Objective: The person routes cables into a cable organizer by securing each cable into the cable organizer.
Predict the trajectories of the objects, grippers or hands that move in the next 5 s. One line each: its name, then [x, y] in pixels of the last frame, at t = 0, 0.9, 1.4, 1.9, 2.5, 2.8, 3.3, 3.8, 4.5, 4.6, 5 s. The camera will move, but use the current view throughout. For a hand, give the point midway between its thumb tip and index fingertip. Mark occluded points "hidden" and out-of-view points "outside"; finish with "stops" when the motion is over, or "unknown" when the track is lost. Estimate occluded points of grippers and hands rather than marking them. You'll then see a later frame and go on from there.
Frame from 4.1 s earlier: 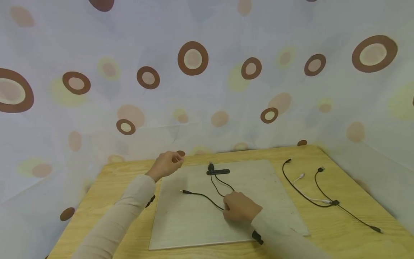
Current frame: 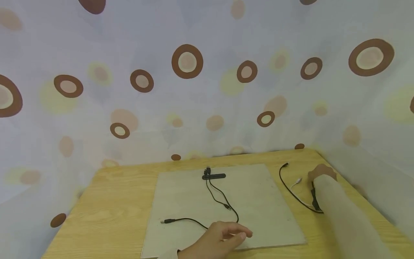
short black USB cable: [312, 185] [317, 187] [322, 191] [342, 200] [360, 205] [358, 205] [318, 198] [305, 199] [303, 208] [301, 208] [284, 215]
left hand: [252, 232] [253, 237] [252, 237] [250, 240] [250, 239] [250, 240] [251, 240] [256, 229] [277, 245] [273, 247] [254, 243]
right hand: [314, 174] [320, 177] [323, 176] [331, 175] [336, 171] [337, 166] [325, 160] [312, 162] [299, 164] [298, 164] [281, 172]

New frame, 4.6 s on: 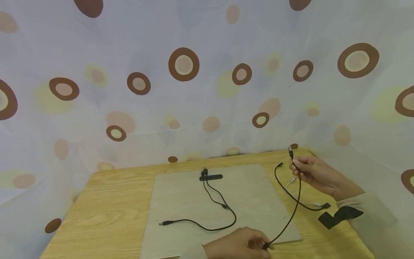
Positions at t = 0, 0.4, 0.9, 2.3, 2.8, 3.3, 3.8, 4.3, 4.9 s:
short black USB cable: [297, 205] [280, 212] [263, 212] [209, 204] [204, 200] stops
left hand: [271, 244] [252, 241] [230, 231] [187, 211] [182, 209] stops
right hand: [293, 163] [277, 170] [260, 174] [217, 173] stops

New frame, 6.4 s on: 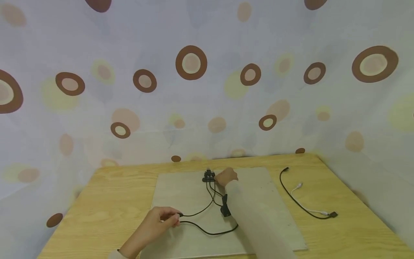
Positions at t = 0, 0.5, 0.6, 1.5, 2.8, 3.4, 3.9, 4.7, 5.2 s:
white USB cable: [301, 205] [301, 205] [301, 205] [301, 205] [301, 205] [297, 194] [298, 197] [320, 194] [334, 186]
left hand: [187, 213] [187, 214] [186, 212] [181, 212] [227, 231] [230, 238] [230, 239] [231, 237] [233, 236]

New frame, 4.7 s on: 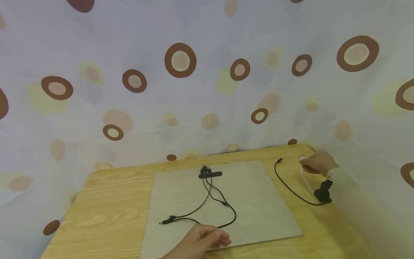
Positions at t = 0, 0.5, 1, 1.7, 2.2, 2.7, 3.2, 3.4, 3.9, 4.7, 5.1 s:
white USB cable: [305, 179] [310, 167] [301, 180] [285, 203] [271, 222] [261, 223] [255, 219] [244, 216] [223, 202] [214, 190] [215, 188]
left hand: [228, 229] [230, 228] [231, 227] [238, 216] [241, 216] [239, 223] [233, 226] [229, 224] [215, 210] [210, 193] [213, 191]
right hand: [301, 162] [306, 158] [304, 157] [286, 172] [267, 182] [263, 183] [255, 182] [246, 182] [229, 178] [220, 171] [221, 172]

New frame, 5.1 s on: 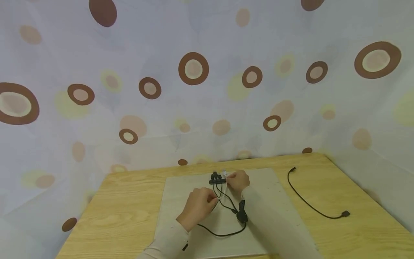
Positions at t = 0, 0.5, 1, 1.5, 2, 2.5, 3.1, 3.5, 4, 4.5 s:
left hand: [222, 197] [220, 195] [218, 193] [216, 193] [214, 193] [216, 194] [216, 198] [215, 200] [223, 199] [246, 210]
right hand: [231, 178] [231, 178] [231, 177] [231, 177] [230, 177] [231, 177] [232, 177] [232, 173] [247, 161] [279, 154]

